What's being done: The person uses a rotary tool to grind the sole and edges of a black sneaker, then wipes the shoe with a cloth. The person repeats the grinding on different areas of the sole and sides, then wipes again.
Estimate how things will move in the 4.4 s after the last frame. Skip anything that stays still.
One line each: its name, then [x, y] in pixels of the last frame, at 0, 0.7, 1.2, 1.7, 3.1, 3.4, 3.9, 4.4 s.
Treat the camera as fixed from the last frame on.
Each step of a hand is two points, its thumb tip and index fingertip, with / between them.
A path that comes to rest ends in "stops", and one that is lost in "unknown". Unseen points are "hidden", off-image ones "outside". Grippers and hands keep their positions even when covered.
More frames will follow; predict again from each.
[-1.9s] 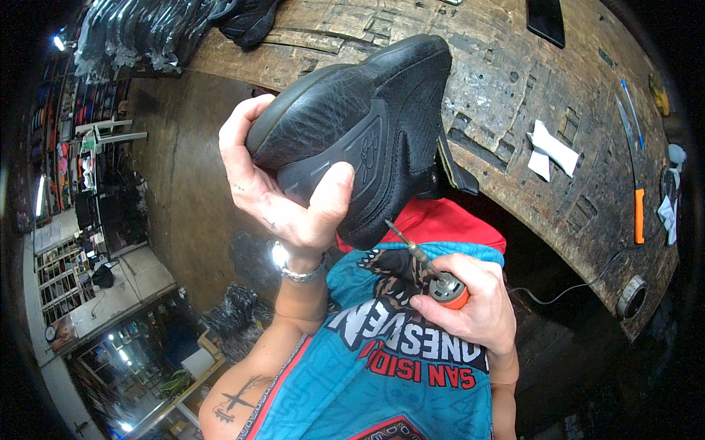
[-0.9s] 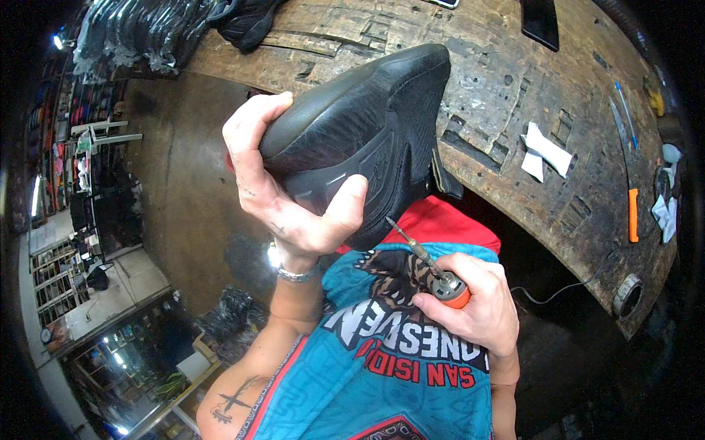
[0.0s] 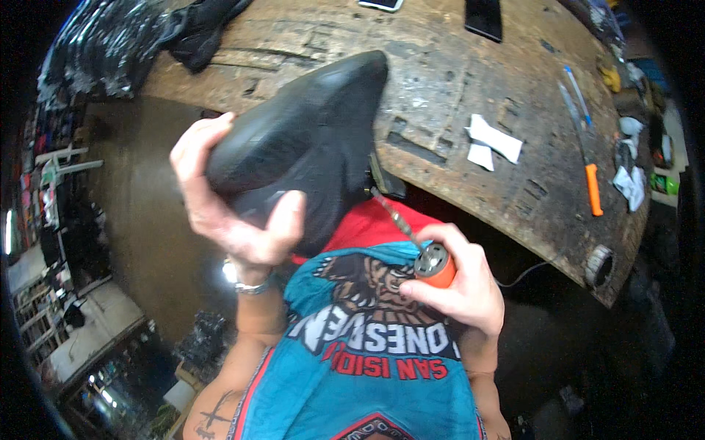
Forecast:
black sneaker: [306, 152] [293, 138] [286, 147] [287, 148] [284, 141] [287, 143] [289, 144] [254, 120]
orange-handled tool with metal tip: [434, 263] [548, 189] [557, 163] stops
small white cloth: [491, 142] [491, 142] [479, 139] hidden [327, 191] [395, 157] [466, 126] [466, 126]
left hand: [298, 190]/[218, 121] [253, 175]/[191, 129] [264, 177]/[199, 133] [283, 171]/[210, 124] [263, 162]/[201, 121] [262, 167]/[199, 126] [270, 169]/[205, 127] [185, 175]/[161, 94]
right hand: [407, 285]/[423, 242] [547, 175]/[565, 146] [487, 144]/[499, 130] [385, 227]/[388, 208] [340, 211]/[326, 194] [434, 134]/[432, 124] [371, 214]/[369, 172] [397, 101]/[363, 53]

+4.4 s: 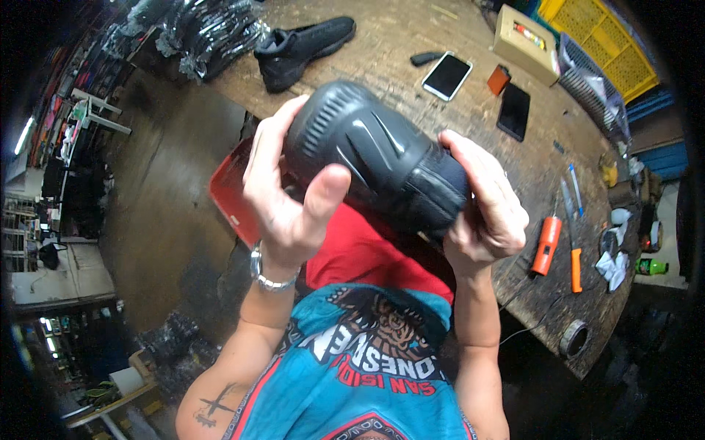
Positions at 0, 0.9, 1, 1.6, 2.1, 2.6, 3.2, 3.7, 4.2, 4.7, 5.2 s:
black sneaker: [377, 159] [381, 241] [378, 240] [372, 233] [368, 232] [363, 227] [367, 221] [369, 217] [373, 217] stops
orange-handled tool with metal tip: [546, 243] [546, 243] [546, 243] [546, 243] [546, 243] [546, 243] [550, 236] [528, 275] [416, 280] [403, 278] [395, 274]
left hand: [342, 173]/[303, 106] [367, 215]/[356, 161] [365, 211]/[354, 158] [365, 212]/[344, 160] [359, 212]/[338, 162] [357, 200]/[335, 157] [351, 169]/[346, 146] [360, 164]/[354, 148] [365, 165]/[356, 149] [370, 164]/[357, 147] [373, 164]/[359, 144]
right hand: [452, 177]/[448, 145] [440, 219]/[437, 219] [441, 217]/[435, 218] [406, 214]/[435, 180] [384, 236]/[423, 179] [362, 276]/[382, 227] [542, 237]/[570, 232] [531, 293]/[532, 260] [403, 277]/[402, 262] [401, 257]/[395, 240] [392, 255]/[388, 238]

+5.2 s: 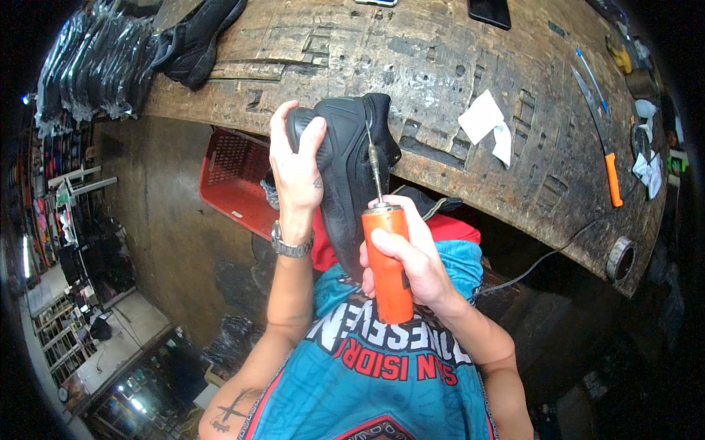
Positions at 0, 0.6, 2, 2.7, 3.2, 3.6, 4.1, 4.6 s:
orange-handled tool with metal tip: [387, 257] [383, 254] [373, 251] [373, 250] [371, 251] [367, 250] [379, 266] [382, 273]
right hand: [375, 233]/[372, 205] [370, 230]/[373, 200] [347, 236]/[366, 204] [351, 233]/[366, 204] [349, 232]/[364, 205] [341, 238]/[356, 202] [360, 250]/[372, 219] [359, 270]/[375, 230]

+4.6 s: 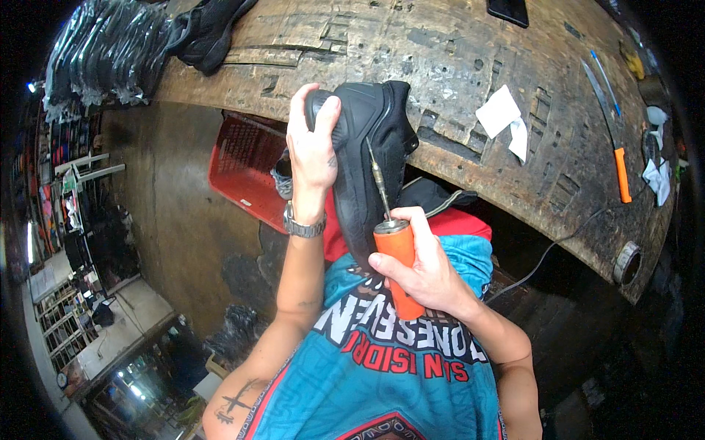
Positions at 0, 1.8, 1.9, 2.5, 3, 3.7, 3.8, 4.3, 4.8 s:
orange-handled tool with metal tip: [399, 262] [438, 240] stops
left hand: [334, 102]/[318, 88] [332, 98]/[330, 93] [332, 97]/[330, 93] [331, 99]/[328, 92] [335, 108]/[335, 95] stops
right hand: [372, 259]/[389, 220] [425, 244]/[432, 222] stops

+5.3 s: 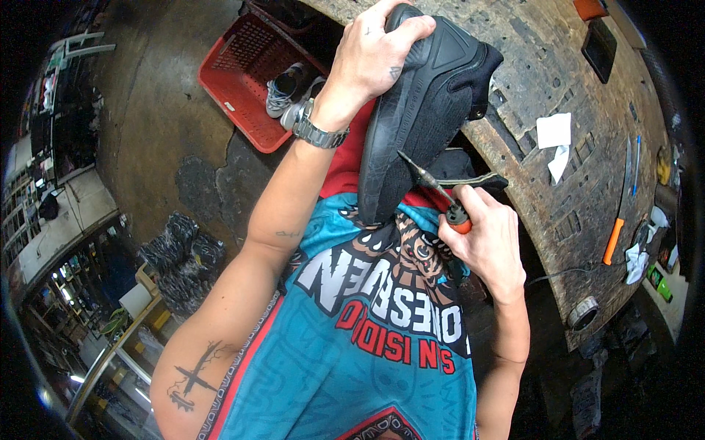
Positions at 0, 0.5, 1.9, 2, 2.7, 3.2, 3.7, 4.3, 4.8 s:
black sneaker: [425, 104] [425, 104] [421, 107] [421, 105] [420, 104] [419, 104] [419, 105] [375, 109] [366, 120]
orange-handled tool with metal tip: [458, 219] [459, 216] [426, 261] [426, 263] [427, 260] [426, 261] [424, 263] [434, 260] [438, 258]
left hand: [418, 36]/[430, 24] [416, 37]/[428, 23] [422, 27]/[416, 16] [422, 28]/[416, 16] [417, 24]/[415, 15] [420, 22]/[417, 14] [421, 22]/[419, 17] outside [283, 33]/[305, 27]
right hand: [445, 218]/[458, 201] [447, 217]/[460, 200] [413, 267]/[424, 249] [413, 270]/[424, 252] [413, 265]/[426, 252] [411, 266]/[423, 251] [409, 269]/[421, 254] [415, 268]/[427, 246] [417, 259]/[436, 248]

